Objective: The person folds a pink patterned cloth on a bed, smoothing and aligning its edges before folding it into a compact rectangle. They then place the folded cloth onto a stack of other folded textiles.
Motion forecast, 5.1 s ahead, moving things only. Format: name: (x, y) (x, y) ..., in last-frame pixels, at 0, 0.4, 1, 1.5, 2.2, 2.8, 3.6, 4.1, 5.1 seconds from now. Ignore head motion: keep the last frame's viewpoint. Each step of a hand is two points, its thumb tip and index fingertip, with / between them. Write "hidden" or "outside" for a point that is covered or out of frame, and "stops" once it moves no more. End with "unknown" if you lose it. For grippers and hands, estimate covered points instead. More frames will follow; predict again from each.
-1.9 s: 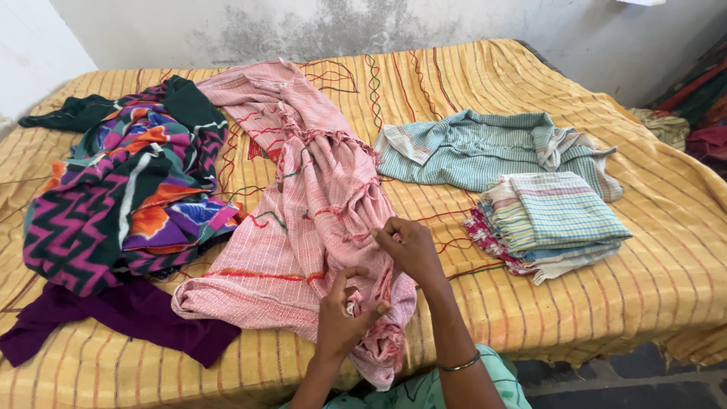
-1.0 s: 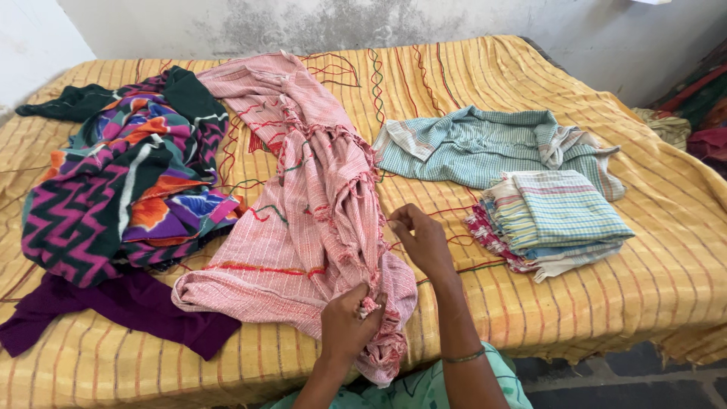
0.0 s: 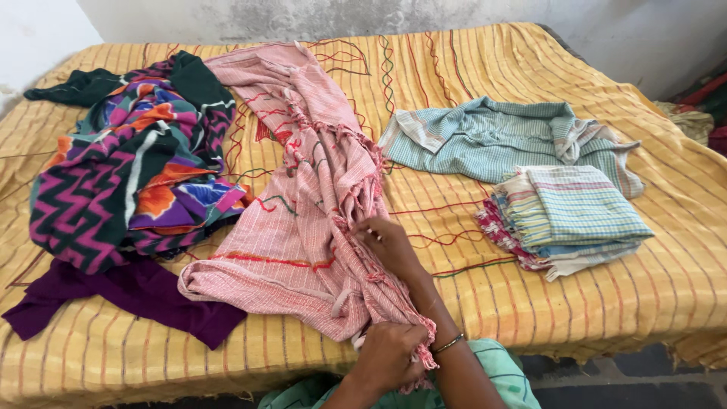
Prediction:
pink patterned cloth: (316, 207) (314, 204) (335, 204) (319, 208) (316, 207) (307, 210) (313, 213) (316, 212) (321, 211)
left hand: (418, 357)/(419, 342) (414, 355)/(411, 338) (400, 314)/(394, 312) (278, 253)/(264, 251) (326, 279)/(308, 267) (335, 298)/(326, 298) (391, 340)/(378, 332) (390, 342)/(378, 335) (387, 333)/(374, 330)
right hand: (359, 233)/(356, 229) (361, 250)/(360, 246) (471, 192)/(473, 190) (357, 233)/(358, 224) (315, 281)/(317, 273) (361, 227)/(359, 219) (376, 227)/(366, 222) (355, 232)/(355, 228) (371, 224)/(383, 209)

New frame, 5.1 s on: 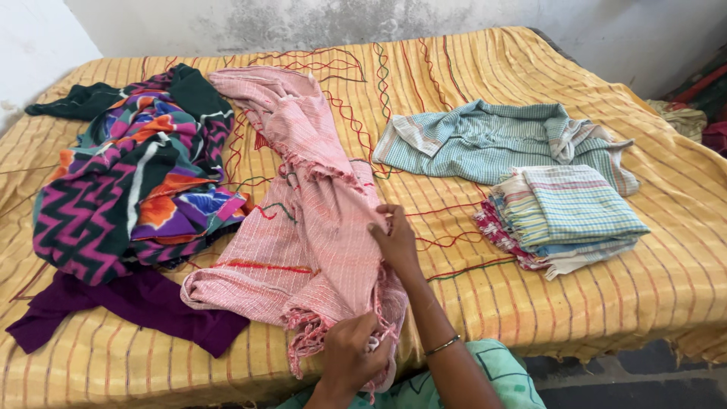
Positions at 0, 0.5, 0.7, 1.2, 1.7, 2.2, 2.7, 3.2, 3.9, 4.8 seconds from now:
pink patterned cloth: (320, 216) (326, 211) (342, 207) (358, 216) (359, 214) (351, 215) (343, 209) (337, 220) (330, 216) (342, 228)
left hand: (388, 335)/(375, 332) (407, 291)/(395, 285) (383, 263)/(376, 260) (402, 272)/(394, 267) (377, 249)/(373, 252) (354, 244)/(353, 247) (361, 246)/(356, 253) (358, 244)/(356, 251) (369, 248)/(321, 221) (305, 233)/(316, 222)
right hand: (370, 227)/(382, 213) (437, 206)/(444, 187) (515, 198)/(523, 181) (560, 222)/(571, 217) (415, 194)/(424, 178) (415, 194)/(420, 197) (376, 201)/(387, 179) (388, 180)/(392, 182) (376, 214)/(380, 212) (371, 225)/(374, 212)

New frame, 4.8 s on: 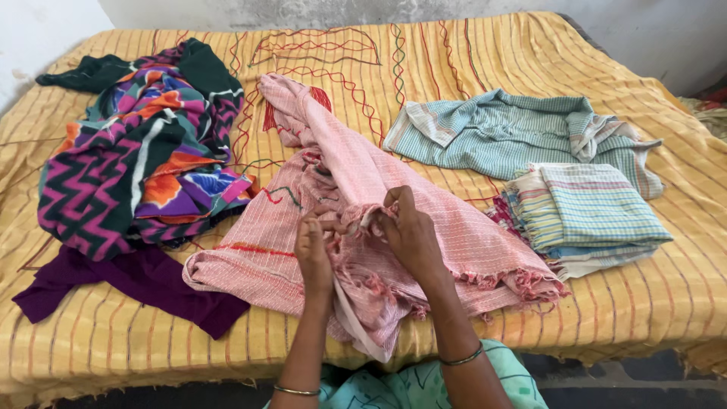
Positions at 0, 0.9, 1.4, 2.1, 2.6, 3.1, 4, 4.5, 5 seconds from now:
pink patterned cloth: (354, 216) (342, 242) (347, 235) (348, 234) (352, 239) (357, 229) (368, 225) (364, 217) (364, 238)
left hand: (317, 219)/(328, 209) (235, 253)/(271, 253) (267, 246)/(288, 229) (300, 248)/(275, 224) (288, 250)/(261, 224) (226, 267)/(223, 264) (390, 291)/(397, 270) (325, 251)/(335, 242) (186, 263)/(185, 267)
right hand: (384, 215)/(388, 202) (310, 320)/(305, 288) (335, 253)/(342, 239) (359, 229)/(364, 225) (362, 228)/(361, 221) (454, 188)/(466, 167) (458, 203)/(477, 155) (523, 186)/(528, 176) (611, 204)/(614, 203)

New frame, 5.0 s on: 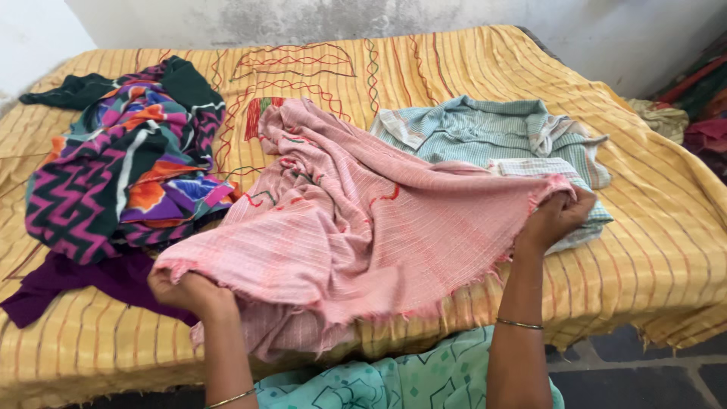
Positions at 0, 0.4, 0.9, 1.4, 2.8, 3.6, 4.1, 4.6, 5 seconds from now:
pink patterned cloth: (341, 227) (317, 228) (302, 231) (309, 229) (322, 210) (218, 215) (224, 225) (230, 226) (235, 217)
left hand: (174, 259)/(173, 262) (197, 246)/(183, 247) (233, 251)/(227, 233) (257, 262)/(258, 238) (333, 272)/(330, 253) (228, 245)/(234, 248) (248, 250)/(253, 249) (244, 252)/(258, 252) (246, 245)/(258, 256)
right hand: (564, 187)/(566, 186) (345, 278)/(346, 248) (406, 207)/(402, 199) (430, 199)/(426, 187) (463, 165)/(469, 157) (253, 171)/(242, 161) (284, 224)/(281, 208) (285, 292)/(277, 257) (306, 241)/(314, 233)

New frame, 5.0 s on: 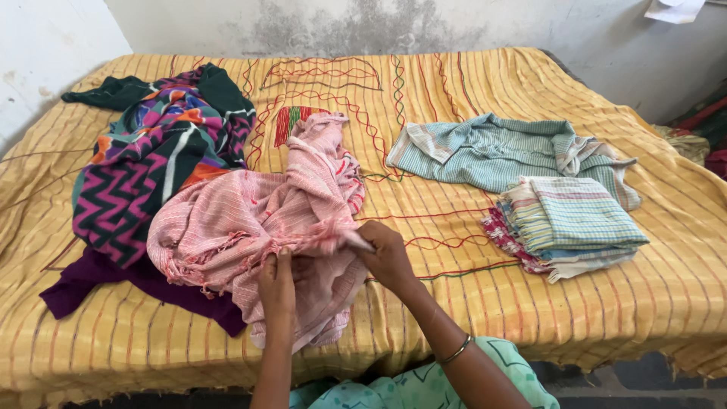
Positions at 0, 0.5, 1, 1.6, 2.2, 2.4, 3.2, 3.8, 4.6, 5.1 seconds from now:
pink patterned cloth: (278, 222) (270, 223) (266, 229) (281, 242) (328, 247) (353, 233) (353, 251) (353, 252) (365, 79) (360, 66)
left hand: (285, 249)/(295, 261) (325, 268)/(307, 237) (325, 278)/(326, 254) (286, 273)/(283, 250) (242, 236)/(242, 224) (183, 199)/(180, 186) (222, 297)/(219, 291) (301, 283)/(299, 283) (247, 18)/(250, 27) (54, 34)/(46, 9)
right hand: (349, 247)/(355, 239) (342, 255)/(341, 254) (342, 279)/(334, 259) (381, 315)/(355, 292) (472, 343)/(436, 313) (545, 273)/(534, 224) (497, 251)/(484, 250) (426, 304)/(445, 258) (552, 34)/(571, 18) outside/(636, 11)

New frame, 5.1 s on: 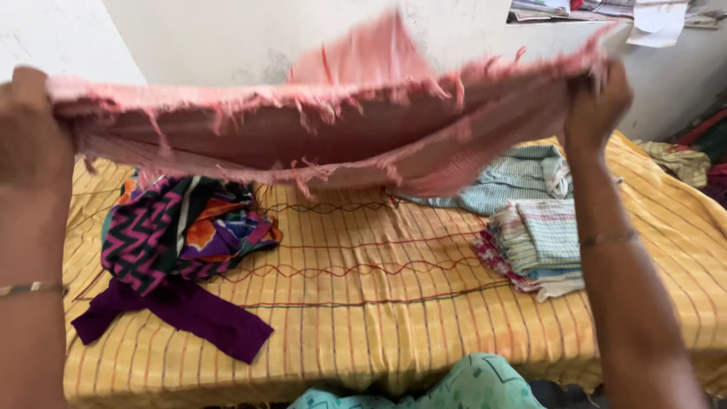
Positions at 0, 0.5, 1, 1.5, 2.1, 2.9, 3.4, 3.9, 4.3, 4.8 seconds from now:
pink patterned cloth: (341, 125) (328, 287) (320, 304) (330, 310) (336, 305) (332, 284) (329, 259) (321, 246) stops
left hand: (52, 114)/(46, 94) (122, 392)/(127, 366) outside (239, 402)/(230, 377) (304, 334)/(276, 312) (375, 305)/(347, 281) (377, 265)/(343, 242) (366, 245)/(339, 227) stops
right hand: (585, 70)/(591, 79) (580, 303)/(581, 303) (563, 329)/(557, 323) (472, 369)/(466, 323) (402, 321)/(417, 288) (423, 284)/(427, 260) (404, 243)/(425, 222) (397, 215)/(421, 199) (375, 199)/(375, 185) (380, 146)/(393, 129)

